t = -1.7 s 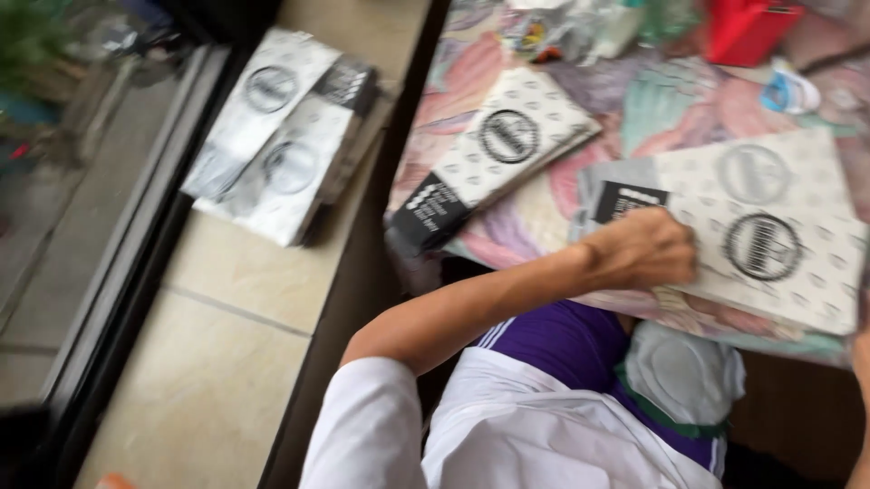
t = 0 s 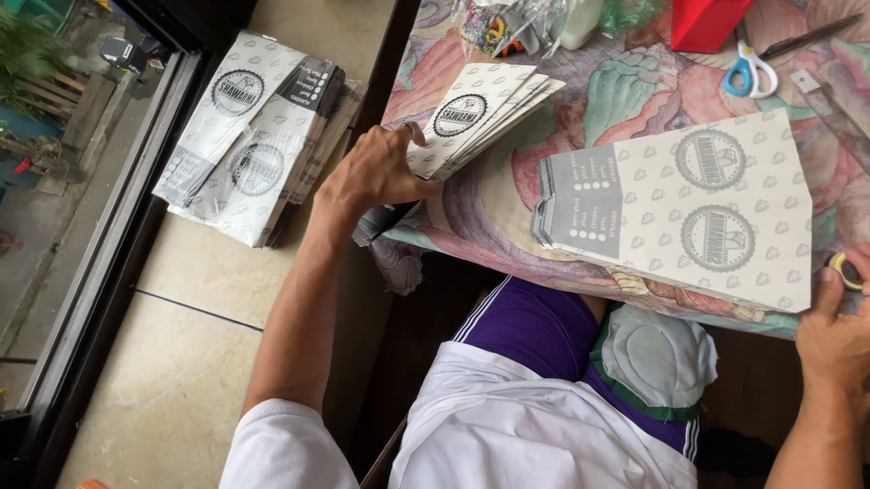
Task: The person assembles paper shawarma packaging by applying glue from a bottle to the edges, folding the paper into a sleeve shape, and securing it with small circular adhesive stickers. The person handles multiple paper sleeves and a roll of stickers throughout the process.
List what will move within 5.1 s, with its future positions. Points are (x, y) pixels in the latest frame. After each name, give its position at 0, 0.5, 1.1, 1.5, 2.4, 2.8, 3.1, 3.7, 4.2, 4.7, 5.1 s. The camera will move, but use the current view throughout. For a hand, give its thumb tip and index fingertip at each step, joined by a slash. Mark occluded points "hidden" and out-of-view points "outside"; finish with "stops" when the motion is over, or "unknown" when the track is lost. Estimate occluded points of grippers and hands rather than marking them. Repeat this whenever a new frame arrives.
stack of folded shawarma sleeves: (455, 139) (455, 138) (461, 144) (463, 134) (788, 121) (767, 121) (787, 107) (592, 171) (592, 261) stops
small yellowish tape roll: hidden (845, 270) (848, 270) (861, 275) stops
left hand: (433, 188)/(421, 141) (426, 177)/(422, 149) (416, 184)/(421, 146) (403, 177)/(411, 168) (689, 200)/(683, 118) (697, 207)/(674, 113) (699, 186)/(683, 127) (551, 221)/(558, 200) (565, 250)/(592, 217) (545, 255)/(574, 221) (541, 257)/(570, 225)

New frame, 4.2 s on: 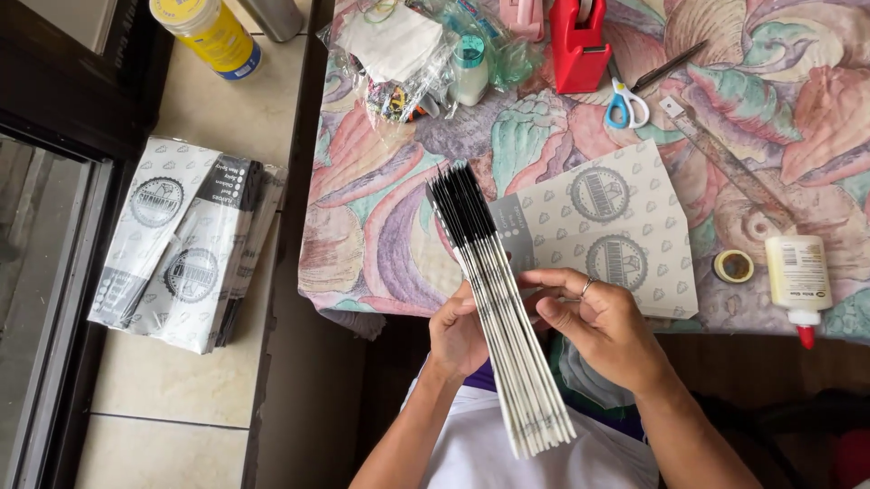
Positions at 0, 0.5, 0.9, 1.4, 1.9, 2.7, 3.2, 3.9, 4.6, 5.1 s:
stack of folded shawarma sleeves: (500, 310) (496, 303) (499, 303) (502, 301) (503, 300) (505, 300) (508, 299) (509, 295) (483, 288) (390, 273)
left hand: (479, 300)/(498, 265) (468, 301)/(489, 264) (466, 302)/(487, 266) (467, 299)/(487, 267) (469, 299)/(489, 265) (470, 294)/(493, 265) (473, 295)/(497, 263) (478, 295)/(498, 264) (465, 299)/(466, 273) (393, 298)/(385, 278)
right hand: (541, 303)/(525, 278) (532, 309)/(524, 268) (528, 309)/(521, 262) (532, 299)/(523, 283) (528, 311)/(522, 287) (531, 308)/(520, 294) (528, 318)/(522, 299) (534, 314)/(530, 303) (510, 329)/(504, 292) (483, 300)/(471, 263)

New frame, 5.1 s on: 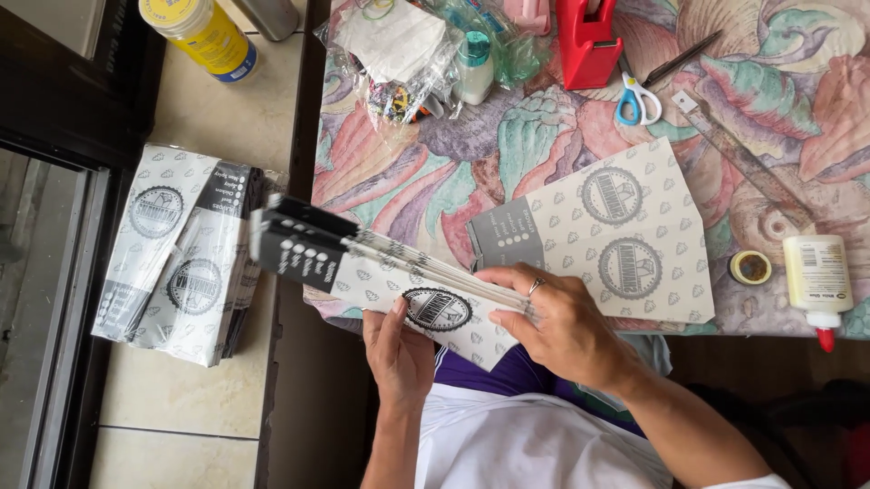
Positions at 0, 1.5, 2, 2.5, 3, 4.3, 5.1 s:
stack of folded shawarma sleeves: (394, 283) (428, 270) (364, 213) (374, 228) stops
unfolded printed shawarma wrapper sheet: (601, 239) (601, 239) (601, 239) (601, 239) (615, 236) (616, 229) (616, 228)
left hand: (398, 306)/(389, 286) (432, 359)/(393, 229) (380, 262)/(307, 201) (452, 284)/(403, 218) (499, 303)/(495, 245) (507, 301)/(498, 272) (508, 302)/(499, 271)
right hand: (491, 312)/(479, 275) (465, 279)/(463, 279) (596, 254)/(591, 238) (670, 325)/(705, 258) (673, 327)/(706, 277) (587, 306)/(582, 302) (588, 299)/(586, 301)

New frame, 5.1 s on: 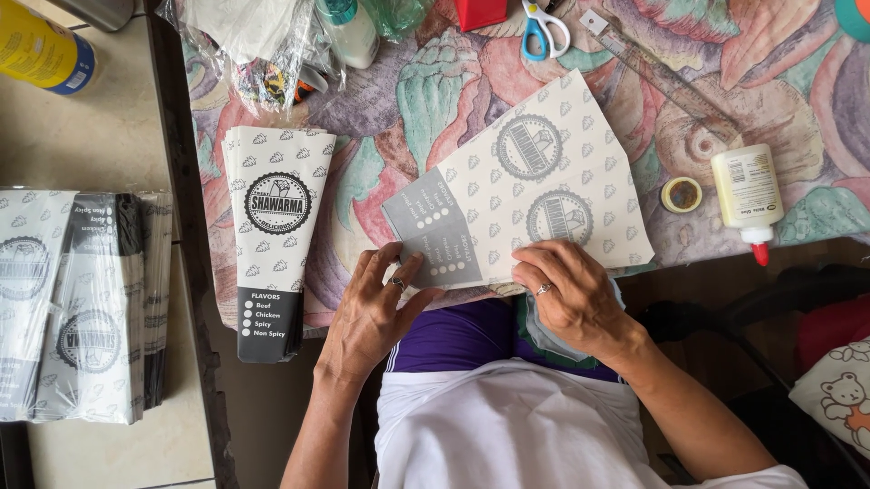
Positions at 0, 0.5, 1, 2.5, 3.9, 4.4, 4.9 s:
left hand: (437, 288)/(421, 258) (451, 288)/(441, 275) (451, 281)/(440, 276) (443, 287)/(436, 272) (426, 270)/(431, 264) (429, 277)/(432, 278) (432, 282)/(430, 277)
right hand: (517, 269)/(518, 271) (520, 261)/(521, 268) (517, 261)/(521, 265) (516, 264)/(522, 266) (500, 273)/(504, 265) (498, 273)/(497, 275) (494, 275)/(491, 278)

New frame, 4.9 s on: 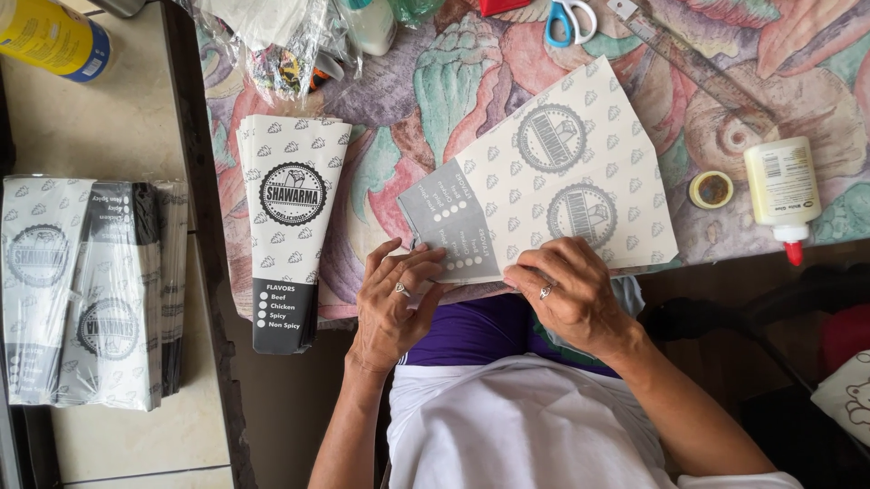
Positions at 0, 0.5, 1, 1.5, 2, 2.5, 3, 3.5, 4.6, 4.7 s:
left hand: (448, 277)/(446, 273) (445, 274)/(438, 277) (443, 268)/(436, 278) (443, 267)/(436, 277) (442, 275)/(463, 274) (473, 310)/(487, 269) (476, 309)/(513, 270) (460, 300)/(541, 269) (461, 296)/(554, 263) (461, 296)/(553, 262)
right hand: (513, 271)/(509, 274) (508, 263)/(509, 271) (505, 255)/(512, 261) (506, 254)/(514, 260) (510, 257)/(520, 261) (551, 254)/(560, 258) (547, 254)/(561, 257) (580, 257)/(591, 258) (617, 255)/(624, 256) (617, 254)/(623, 255)

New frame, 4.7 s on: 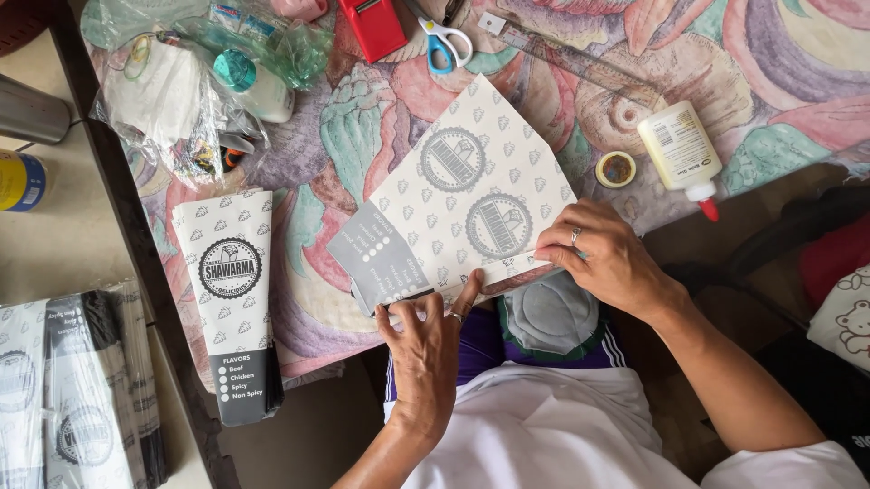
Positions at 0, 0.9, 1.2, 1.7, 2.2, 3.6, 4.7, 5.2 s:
small yellowish tape roll: (614, 170) (614, 170) (605, 188) (581, 246) (549, 253) hidden (315, 299) (317, 300)
left hand: (410, 323)/(481, 272) (420, 325)/(477, 273) (414, 328)/(478, 273) (418, 326)/(477, 272) (421, 322)/(477, 273) (465, 299)/(453, 289) (351, 309)/(351, 300) (386, 305)/(385, 323)
right hand: (536, 250)/(540, 251) (617, 197)/(604, 190) (581, 202)/(593, 192) (556, 263)/(559, 245) (533, 264)/(534, 251) (466, 292)/(464, 289) (461, 295)/(453, 282) (465, 280)/(458, 277)

